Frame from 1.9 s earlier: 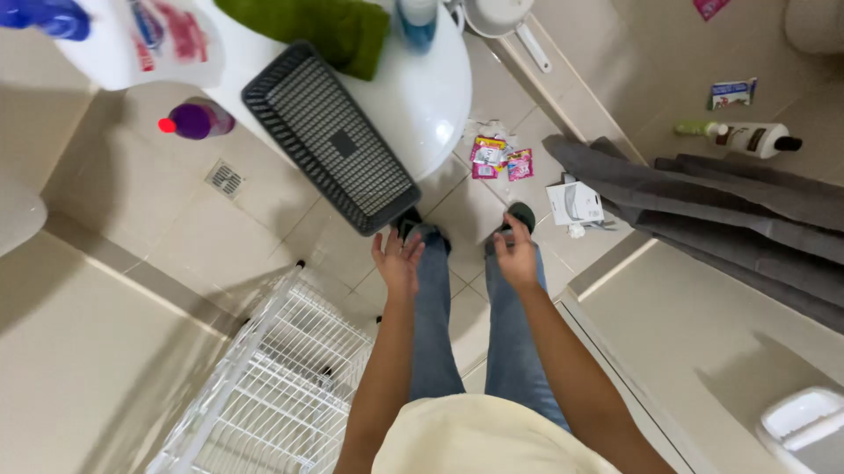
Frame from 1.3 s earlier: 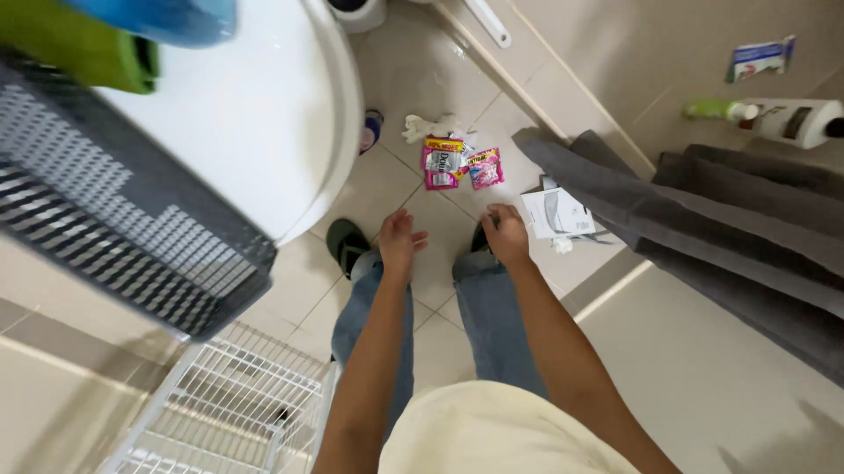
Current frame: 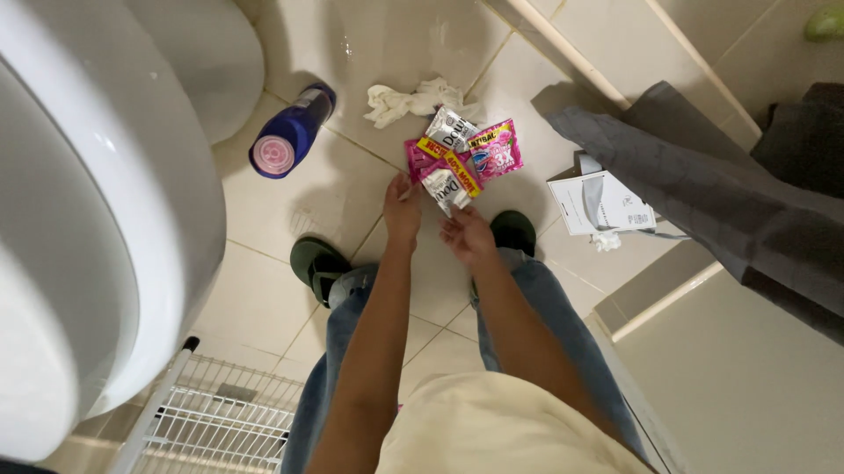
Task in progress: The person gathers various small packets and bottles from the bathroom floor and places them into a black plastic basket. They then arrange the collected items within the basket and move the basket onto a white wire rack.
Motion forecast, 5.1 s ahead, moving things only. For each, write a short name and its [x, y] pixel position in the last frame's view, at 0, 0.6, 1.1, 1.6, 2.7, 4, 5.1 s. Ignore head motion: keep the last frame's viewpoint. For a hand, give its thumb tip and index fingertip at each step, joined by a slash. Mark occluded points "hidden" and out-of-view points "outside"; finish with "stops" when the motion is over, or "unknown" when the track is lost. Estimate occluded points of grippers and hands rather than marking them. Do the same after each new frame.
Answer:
pink and silver Downy sachets: [444, 178] [435, 172] [426, 183] [404, 205] [439, 182] [431, 219] outside
silver Downy sachet with yellow strip: [448, 132] [448, 132] [449, 135] [440, 175] [448, 188] hidden hidden
pink floral sachet: [494, 150] [494, 150] [494, 150] [494, 150] [500, 173] [446, 235] outside
left hand: [416, 182]/[399, 175] [427, 182]/[408, 177] [418, 192]/[419, 193] [397, 218]/[392, 216] [428, 191]/[420, 193] [431, 225]/[411, 209] outside
right hand: [450, 205]/[459, 211] [453, 187]/[467, 177] [456, 161]/[459, 145] [443, 193]/[463, 170] [506, 178]/[504, 175] [451, 218]/[450, 208] outside

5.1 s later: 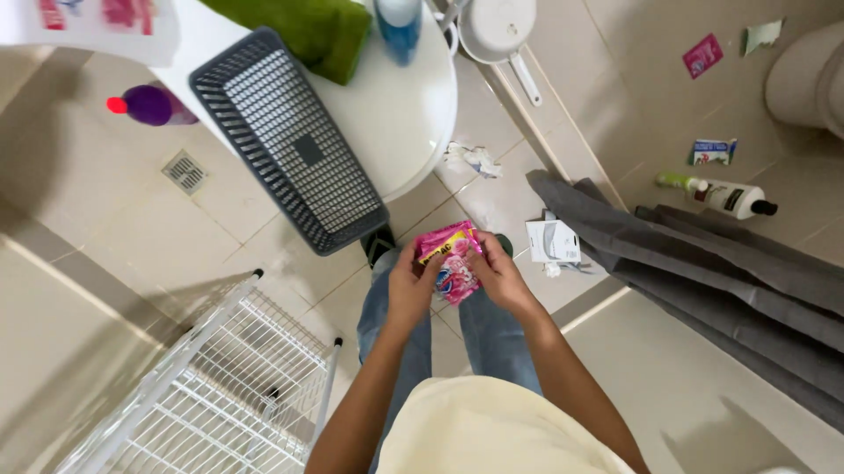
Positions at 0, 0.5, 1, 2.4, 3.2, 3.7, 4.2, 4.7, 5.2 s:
pink and silver Downy sachets: [442, 242] [327, 202] [330, 200] [336, 219] stops
pink floral sachet: [455, 270] [271, 245] hidden hidden hidden hidden hidden hidden hidden
left hand: [442, 258]/[424, 239] [308, 220]/[283, 197] [304, 219]/[292, 207] [325, 259]/[318, 235] [465, 248]/[471, 217] [711, 191]/[723, 162] outside outside outside
right hand: [468, 257]/[462, 241] [335, 231]/[336, 195] [333, 212]/[328, 191] [344, 247]/[334, 219] [485, 251]/[493, 232] [756, 173]/[771, 153] outside outside outside

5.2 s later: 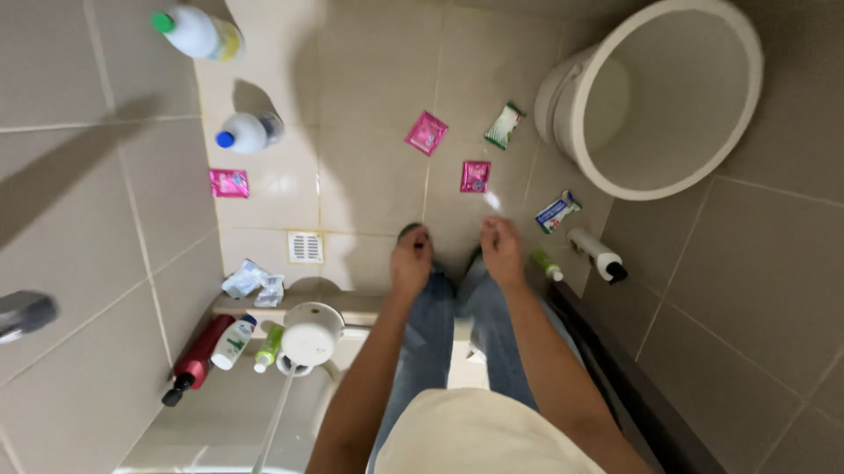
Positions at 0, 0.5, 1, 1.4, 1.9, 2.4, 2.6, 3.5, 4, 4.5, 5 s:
pink Surf sachet: [426, 133] [426, 133] [426, 135] [431, 153] [434, 155] [434, 163] [440, 174] [385, 279] [323, 349] [305, 363] [287, 310]
small pink Downy sachet: [475, 176] [475, 176] [467, 178] [466, 186] [447, 182] [460, 187] [461, 194] [405, 297] [346, 361] hidden hidden
left hand: [428, 243]/[424, 231] [431, 185]/[427, 178] [434, 165]/[424, 134] [425, 165]/[426, 157] [438, 171]/[431, 152] [434, 176]/[435, 173] [438, 190]/[439, 185] [374, 304]/[375, 292] [327, 378]/[326, 377] [313, 379]/[311, 379] [292, 324]/[295, 324]
right hand: [487, 227]/[486, 221] [479, 196]/[481, 178] [472, 185]/[476, 159] [469, 183]/[475, 176] [448, 180]/[448, 173] [466, 184]/[466, 179] [469, 184]/[468, 182] [400, 281]/[396, 274] [330, 337]/[328, 332] [314, 318]/[311, 315] [272, 250]/[275, 246]

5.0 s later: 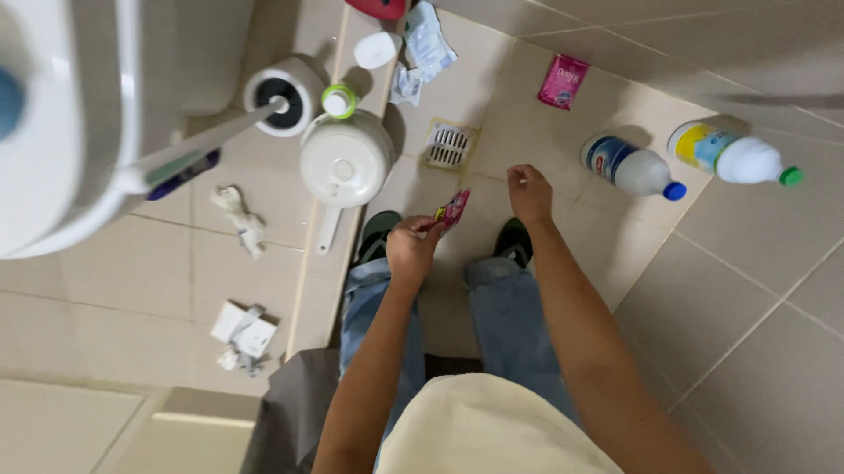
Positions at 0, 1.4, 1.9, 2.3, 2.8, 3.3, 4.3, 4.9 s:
pink Surf sachet: [452, 208] [451, 179] [436, 181] [430, 178] [428, 165] [418, 158] [424, 173] [422, 174]
large pink Downy sachet: [563, 82] [473, 169] [464, 185] [454, 185] [456, 178] [437, 176] [429, 174] [426, 174]
left hand: [443, 227]/[434, 223] [445, 190]/[442, 196] [439, 188]/[438, 196] [439, 195]/[437, 194] [431, 187]/[430, 190] [425, 173]/[426, 178] [418, 194]/[412, 192] [415, 197]/[411, 194]
right hand: [512, 173]/[509, 173] [482, 218]/[474, 183] [444, 252]/[439, 224] [467, 193]/[480, 174] [467, 159]/[463, 146] [445, 151]/[425, 144] [415, 65]/[414, 42] [423, 46]/[415, 39]

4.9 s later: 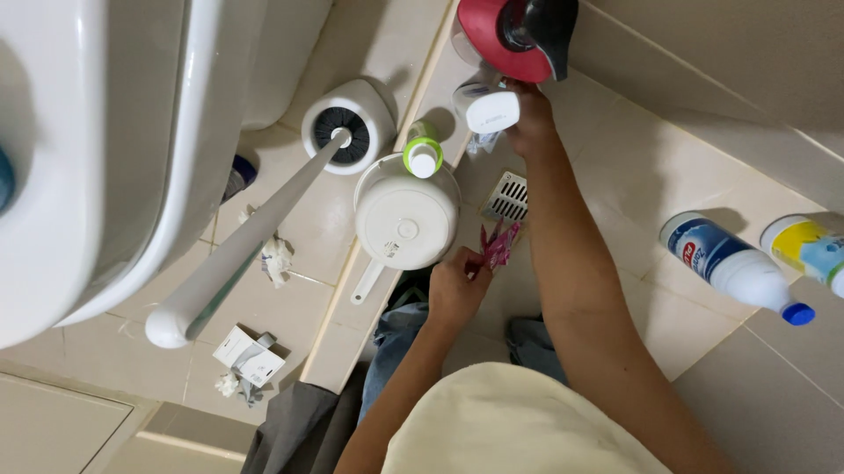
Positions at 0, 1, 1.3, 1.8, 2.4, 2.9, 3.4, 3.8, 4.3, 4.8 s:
pink Surf sachet: [498, 245] [502, 240] [500, 237] [498, 236] [469, 258] [457, 262] [451, 314] outside outside outside
white and blue printed packet: [508, 87] [556, 178] [524, 224] [523, 232] [490, 258] [475, 265] [473, 311] outside outside outside
white and green packet: [483, 142] [483, 142] [483, 142] [483, 142] [483, 142] [461, 153] [533, 226] outside outside outside
left hand: [485, 272]/[479, 266] [492, 254]/[491, 258] [497, 251]/[501, 252] [504, 259]/[497, 263] [467, 274]/[467, 285] [458, 280]/[456, 287] [459, 330]/[455, 332] outside outside outside
right hand: [515, 85]/[507, 76] [567, 203]/[576, 196] [516, 261]/[521, 238] [514, 271]/[513, 246] [500, 141]/[499, 131] [459, 135]/[469, 129] [548, 240]/[548, 231] outside outside outside

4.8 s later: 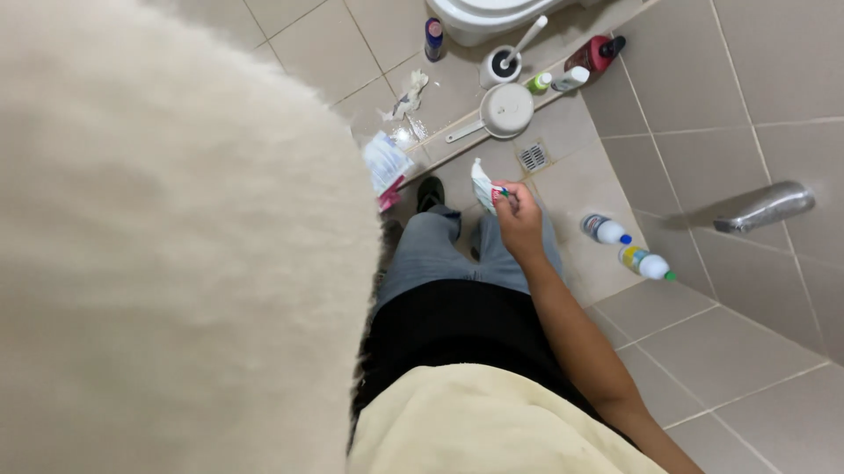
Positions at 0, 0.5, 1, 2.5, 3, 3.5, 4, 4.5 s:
pink Surf sachet: [390, 195] [387, 156] [402, 69] outside outside outside stops
white and blue printed packet: [385, 161] [386, 120] [403, 29] outside outside outside outside outside
white and green packet: [485, 186] [484, 155] outside outside outside outside outside outside
left hand: [362, 197]/[357, 202] [370, 140]/[363, 147] [382, 29]/[378, 34] outside outside outside outside outside
right hand: [498, 196]/[496, 187] [486, 170]/[487, 160] [501, 36]/[499, 28] outside outside outside outside outside

